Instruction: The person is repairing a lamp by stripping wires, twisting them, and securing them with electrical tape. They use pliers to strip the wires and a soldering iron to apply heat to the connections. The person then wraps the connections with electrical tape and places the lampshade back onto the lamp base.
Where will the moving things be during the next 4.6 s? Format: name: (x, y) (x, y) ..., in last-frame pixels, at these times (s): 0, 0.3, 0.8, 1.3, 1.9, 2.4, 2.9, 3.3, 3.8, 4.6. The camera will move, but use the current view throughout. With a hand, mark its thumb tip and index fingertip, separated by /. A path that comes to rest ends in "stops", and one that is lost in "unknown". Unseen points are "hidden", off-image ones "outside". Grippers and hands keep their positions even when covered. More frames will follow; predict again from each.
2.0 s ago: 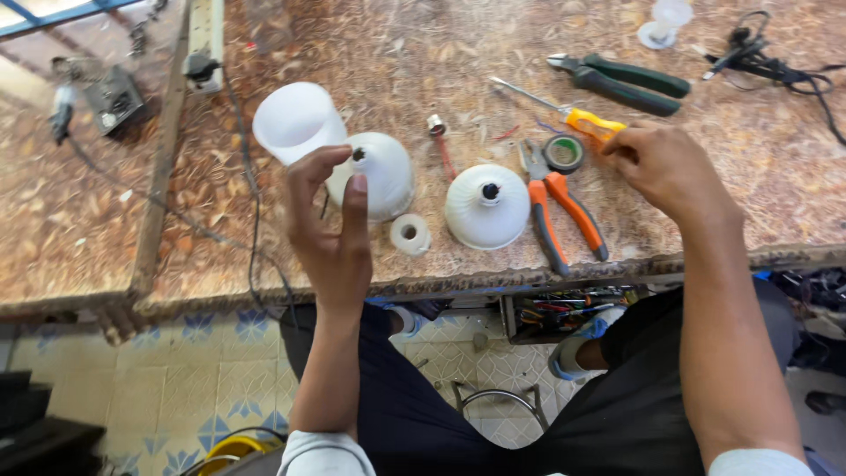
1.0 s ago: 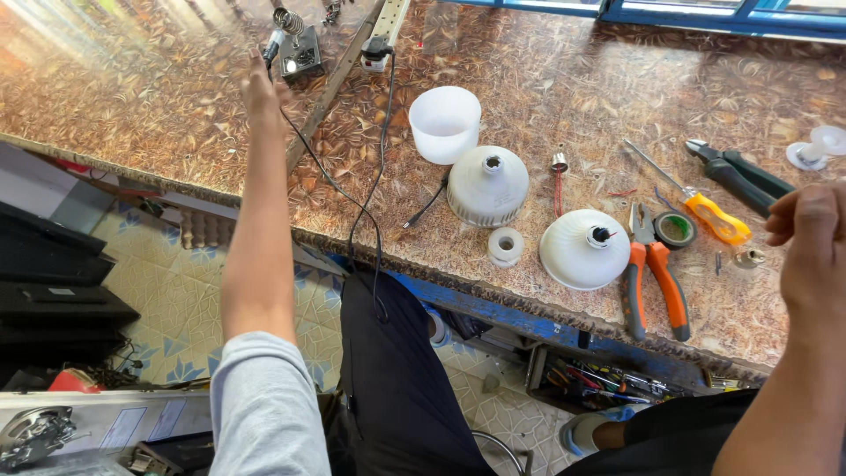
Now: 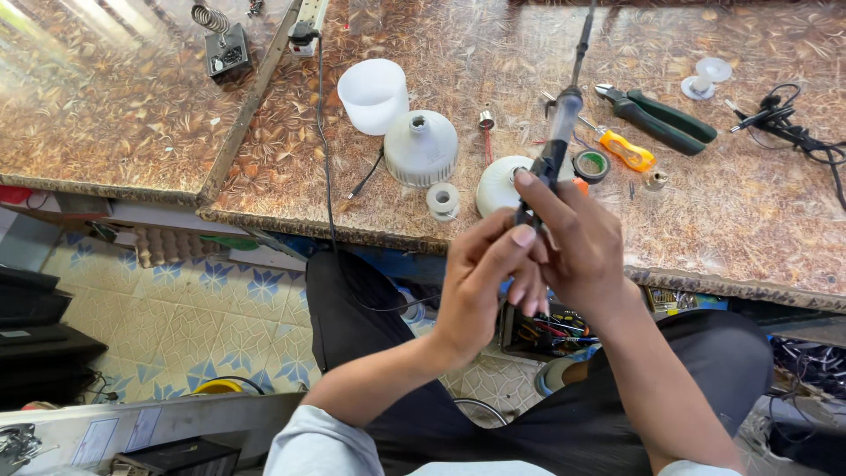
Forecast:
soldering iron: (564, 119) (655, 136) (736, 123) (661, 133) (662, 152) (642, 158) (650, 149) stops
small white solder wire spool: (443, 201) (443, 201) (445, 211) (465, 160) (466, 179) (482, 194) (478, 192) (480, 194) stops
left hand: (526, 231)/(553, 256) (492, 218)/(496, 219) (467, 223)/(454, 195) (494, 147)/(489, 143) (495, 164)/(491, 158) (507, 180)/(507, 171) (504, 178)/(502, 170) (505, 180)/(504, 170) stops
right hand: (524, 222)/(524, 178) (666, 191)/(682, 187) (817, 135)/(777, 140) (708, 136)/(665, 125) (679, 134)/(663, 141) (657, 140)/(650, 147) (671, 145)/(657, 140) (669, 147)/(655, 143) stops

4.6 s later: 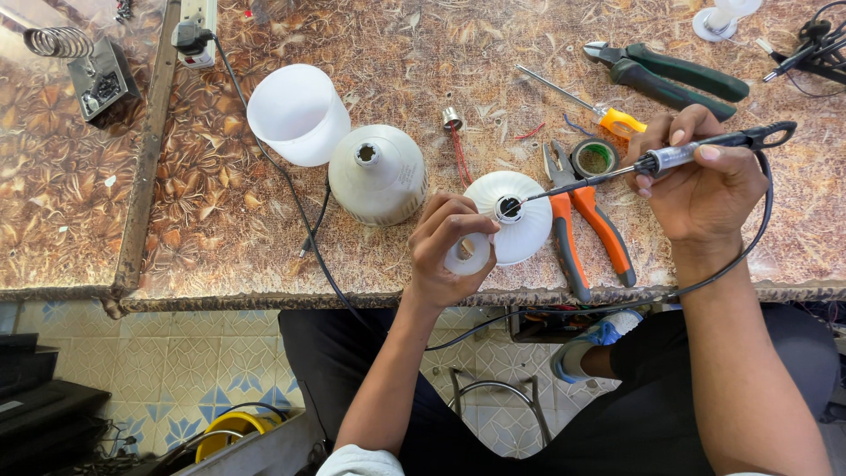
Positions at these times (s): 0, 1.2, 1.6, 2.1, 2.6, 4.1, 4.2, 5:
small white solder wire spool: (467, 251) (468, 251) (468, 250) (467, 248) (468, 249) (445, 240) stops
left hand: (495, 237)/(494, 229) (495, 233)/(493, 227) (495, 232)/(494, 226) (494, 231)/(492, 225) (495, 232)/(493, 226) (476, 224)/(474, 222) stops
right hand: (701, 157)/(681, 150) (702, 155)/(680, 148) (702, 154)/(680, 147) (700, 153)/(678, 148) (702, 154)/(681, 146) (687, 149)/(664, 148) stops

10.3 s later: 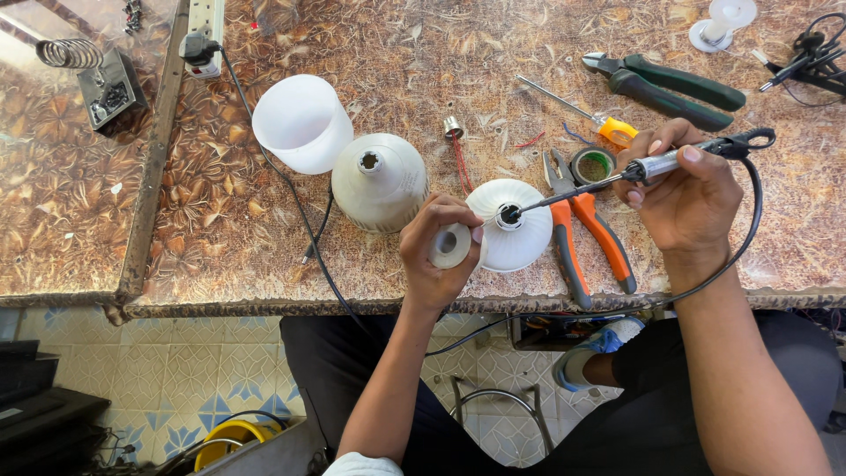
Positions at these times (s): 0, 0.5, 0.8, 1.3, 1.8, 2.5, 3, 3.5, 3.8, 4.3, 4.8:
soldering iron: (658, 165) (658, 165) (661, 164) (663, 164) (668, 161) (685, 153) (655, 121) (674, 134) (571, 223) (308, 280) outside
small white solder wire spool: (449, 245) (449, 244) (449, 244) (448, 245) (449, 244) (448, 243) (432, 233) (436, 246) (421, 254) stops
left hand: (480, 227)/(475, 224) (477, 227)/(475, 224) (477, 227)/(475, 224) (479, 226)/(474, 225) (479, 226)/(474, 225) (477, 224)/(473, 224) (453, 236)/(445, 221) (452, 262)/(435, 216) (540, 355)/(517, 341) (338, 298)/(349, 277) (17, 170)/(42, 184)
right hand: (685, 157)/(660, 157) (684, 156)/(659, 156) (687, 156)/(662, 159) (690, 154)/(663, 157) (692, 149)/(668, 154) (711, 141)/(680, 144) (662, 126)/(647, 108) (685, 154)/(678, 149) (554, 244)/(558, 239) (559, 247)/(546, 214) (674, 141)/(678, 99)

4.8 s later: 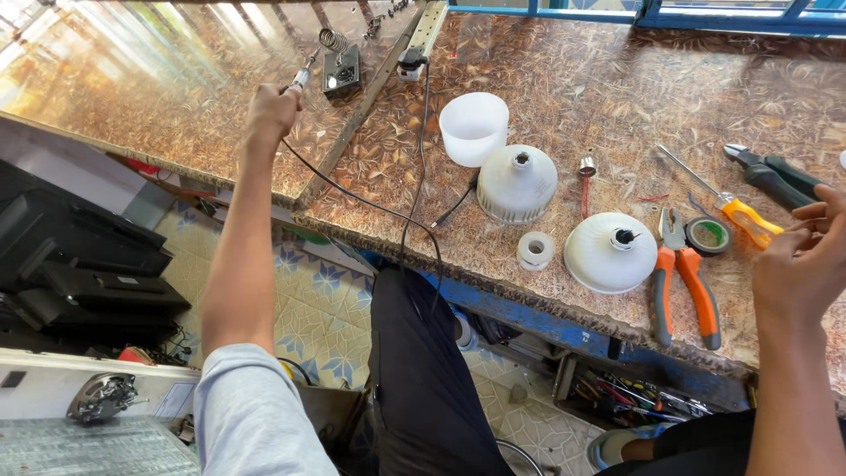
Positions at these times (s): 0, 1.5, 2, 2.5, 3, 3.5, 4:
soldering iron: (300, 79) (335, 59) stops
dark green-handled wire cutters: (777, 178) (777, 178) (799, 187) (806, 187) outside (742, 251) (715, 246)
left hand: (298, 96)/(304, 110) (483, 168)/(484, 161) (631, 282)/(626, 276) (616, 276)/(616, 261) (625, 248)/(627, 226) (631, 233)/(633, 230) (634, 241)/(639, 236)
right hand: (806, 225)/(819, 189) (749, 228)/(763, 206) (794, 217)/(835, 185) (786, 220)/outside outside (767, 241)/(750, 210) (734, 227)/(734, 202)

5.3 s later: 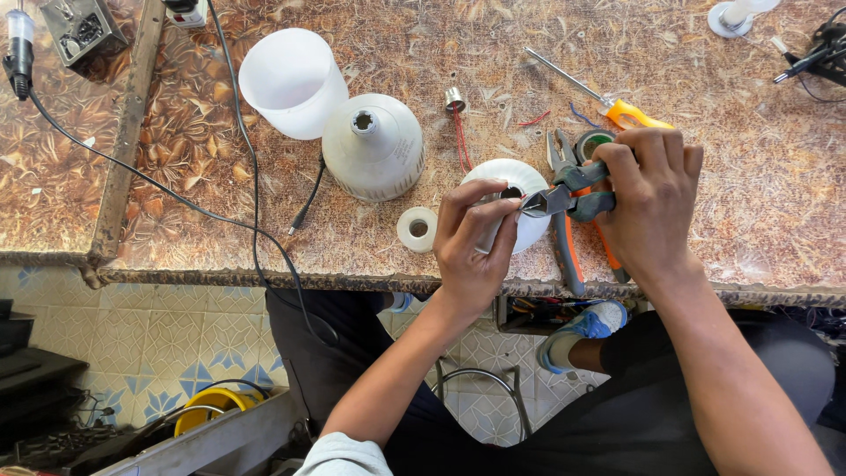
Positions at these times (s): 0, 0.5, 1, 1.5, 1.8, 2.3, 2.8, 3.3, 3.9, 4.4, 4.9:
dark green-handled wire cutters: (588, 189) (595, 186) (599, 176) (595, 176) (591, 178) (590, 181) (591, 182) (585, 186) stops
right hand: (606, 166)/(601, 160) (596, 163)/(605, 165) (624, 153)/(609, 135) (614, 154)/(604, 137) (615, 167)/(602, 138) (602, 168)/(596, 142) (605, 170)/(597, 144) (601, 171)/(590, 149) (599, 172)/(589, 150) (594, 179)/(586, 156) (593, 182)/(585, 158)

